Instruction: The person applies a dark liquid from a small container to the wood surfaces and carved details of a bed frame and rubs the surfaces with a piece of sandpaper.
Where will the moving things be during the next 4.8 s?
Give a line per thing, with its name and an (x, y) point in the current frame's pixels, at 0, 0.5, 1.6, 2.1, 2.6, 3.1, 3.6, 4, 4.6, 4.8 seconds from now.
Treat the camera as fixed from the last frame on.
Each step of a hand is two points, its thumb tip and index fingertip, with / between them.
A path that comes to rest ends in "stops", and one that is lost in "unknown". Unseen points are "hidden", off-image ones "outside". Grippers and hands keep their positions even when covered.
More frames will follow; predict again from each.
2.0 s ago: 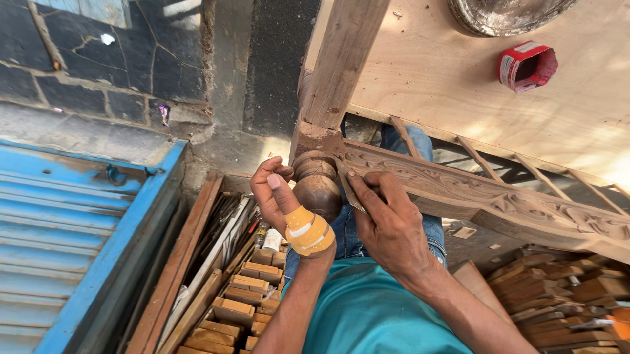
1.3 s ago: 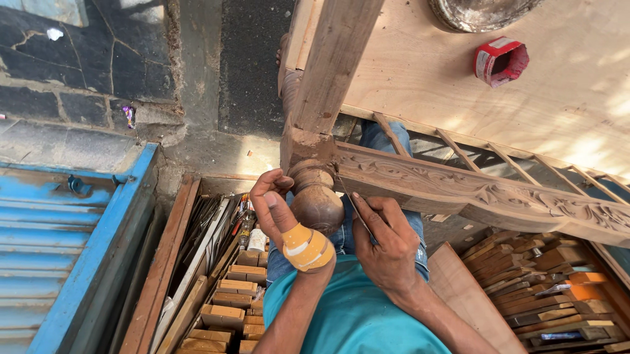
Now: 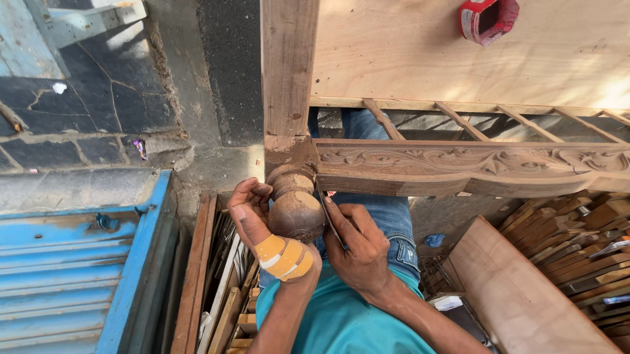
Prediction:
flat rectangular metal scraper: (329, 214) (352, 218) (344, 211) (333, 180) (343, 197) (341, 202) (317, 194) (322, 205) (343, 223) (391, 214)
right hand: (332, 221)/(327, 196) (350, 217)/(349, 198) (348, 218)/(348, 199) (346, 188)/(326, 183) (361, 190)/(335, 192) (337, 202)/(329, 177) (337, 218)/(317, 184) (333, 220)/(323, 191) (341, 228)/(338, 206) (392, 224)/(392, 232)

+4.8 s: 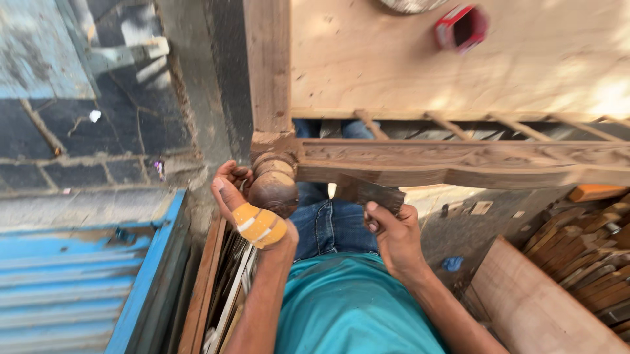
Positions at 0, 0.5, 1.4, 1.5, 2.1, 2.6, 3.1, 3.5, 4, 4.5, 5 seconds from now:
flat rectangular metal scraper: (369, 195) (470, 59) (363, 159) (369, 161) (318, 182) (312, 191) (314, 181) (308, 186) (325, 147) (311, 156) (341, 167)
left hand: (216, 184)/(234, 164) (252, 166)/(234, 165) (242, 168)/(236, 164) (241, 171)/(237, 167) (261, 163)/(261, 159) (258, 161)/(263, 160) (255, 163)/(257, 156) (256, 161)/(257, 154) (260, 158)/(249, 150) stops
right hand: (370, 204)/(371, 212) (463, 67)/(460, 52) (365, 161)/(361, 159) (369, 165)/(368, 162) (317, 198)/(320, 177) (322, 215)/(315, 192) (312, 194)/(317, 162) (307, 204)/(304, 171) (325, 156)/(327, 162) (306, 170)/(307, 168) (342, 184)/(338, 177)

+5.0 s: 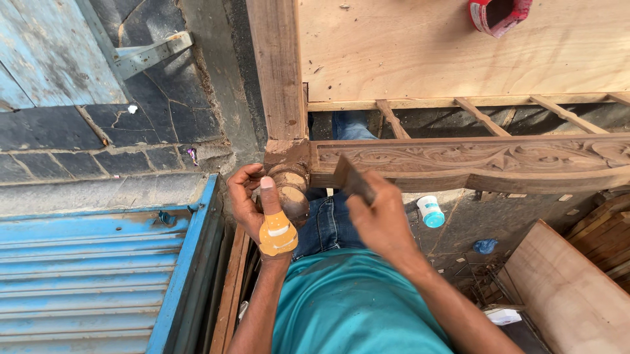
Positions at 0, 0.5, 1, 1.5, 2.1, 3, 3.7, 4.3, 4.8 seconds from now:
flat rectangular metal scraper: (352, 180) (327, 153) (325, 152) (322, 157) (358, 113) (344, 140) (329, 149) (325, 155) (322, 158)
left hand: (268, 178)/(259, 166) (265, 180)/(255, 168) (266, 179)/(255, 168) (265, 180)/(256, 167) (264, 181)/(255, 169) (270, 192)/(269, 188) (259, 190)/(264, 188) (258, 185)/(262, 183) (258, 183)/(264, 186)
right hand: (352, 198)/(349, 189) (348, 162)/(310, 147) (342, 154)/(307, 145) (343, 155)/(302, 150) (365, 122)/(356, 120) (355, 153)/(345, 130) (343, 156)/(324, 144) (339, 161)/(324, 153) (340, 162)/(325, 153)

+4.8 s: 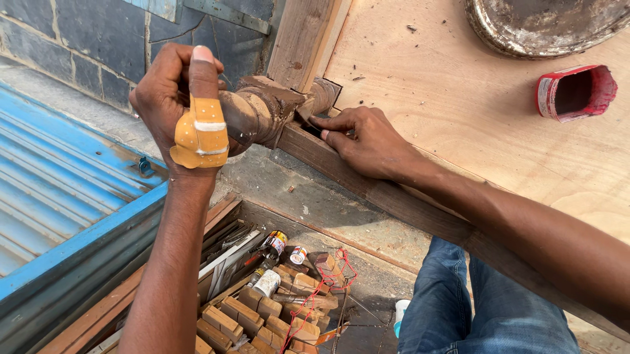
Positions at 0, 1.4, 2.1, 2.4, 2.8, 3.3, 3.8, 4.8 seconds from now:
flat rectangular metal scraper: (309, 123) (373, 197) (277, 137) (257, 137) (281, 130) (269, 133) (284, 137) (259, 124)
left hand: (203, 48)/(215, 76) (201, 56)/(210, 76) (222, 75)/(223, 84) (223, 78)/(226, 79) (220, 75)/(220, 77) stops
right hand: (326, 136)/(315, 123) (373, 203)/(378, 184) (276, 150)/(289, 119) (255, 155)/(271, 108) (278, 148)/(292, 106) (264, 158)/(280, 107) (279, 153)/(296, 108) (260, 142)/(277, 95)

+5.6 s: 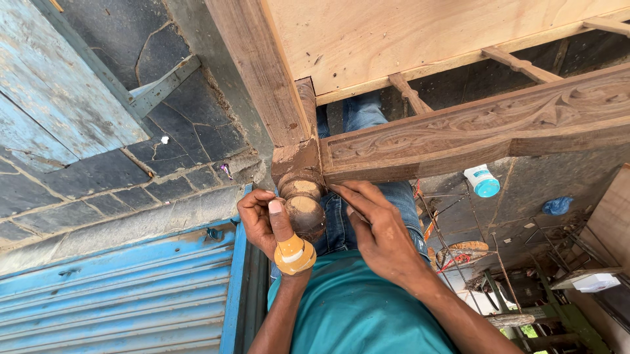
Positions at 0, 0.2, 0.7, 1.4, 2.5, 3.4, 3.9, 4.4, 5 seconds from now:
flat rectangular metal scraper: (346, 205) (339, 195) (320, 201) (338, 190) (316, 195) (314, 194) (312, 192) (316, 190) (344, 191)
right hand: (353, 212)/(336, 181) (349, 207)/(336, 172) (334, 219)/(319, 171) (340, 202)/(327, 166) (323, 212)/(307, 172) (321, 207)/(305, 169) (320, 207)/(300, 167) (322, 203)/(303, 164) (340, 199)/(326, 170)

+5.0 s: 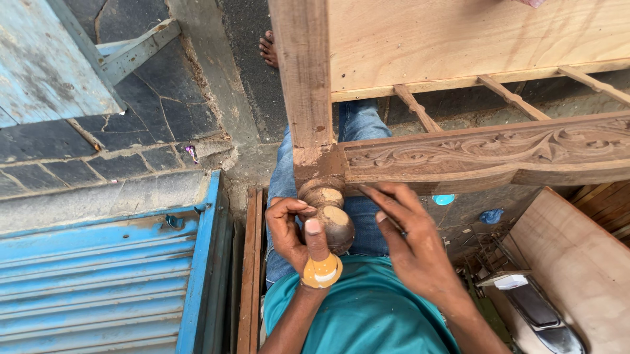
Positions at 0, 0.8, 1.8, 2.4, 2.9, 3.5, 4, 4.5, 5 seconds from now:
flat rectangular metal scraper: (384, 208) (377, 215) (372, 210) (356, 217) (366, 223) (368, 207) (374, 290) (237, 264) (237, 252)
left hand: (315, 221)/(302, 206) (310, 221)/(297, 209) (309, 223)/(296, 210) (307, 224)/(294, 207) (297, 226)/(282, 208) (331, 274)/(307, 257) (390, 316)/(379, 303) (248, 278)/(266, 275) (247, 263)/(260, 255)
right hand: (378, 216)/(366, 185) (373, 224)/(363, 189) (374, 224)/(361, 188) (368, 225)/(348, 186) (369, 227)/(342, 187) (378, 220)/(372, 196) (406, 238)/(357, 261) (369, 196)/(328, 185) (383, 194)/(330, 199)

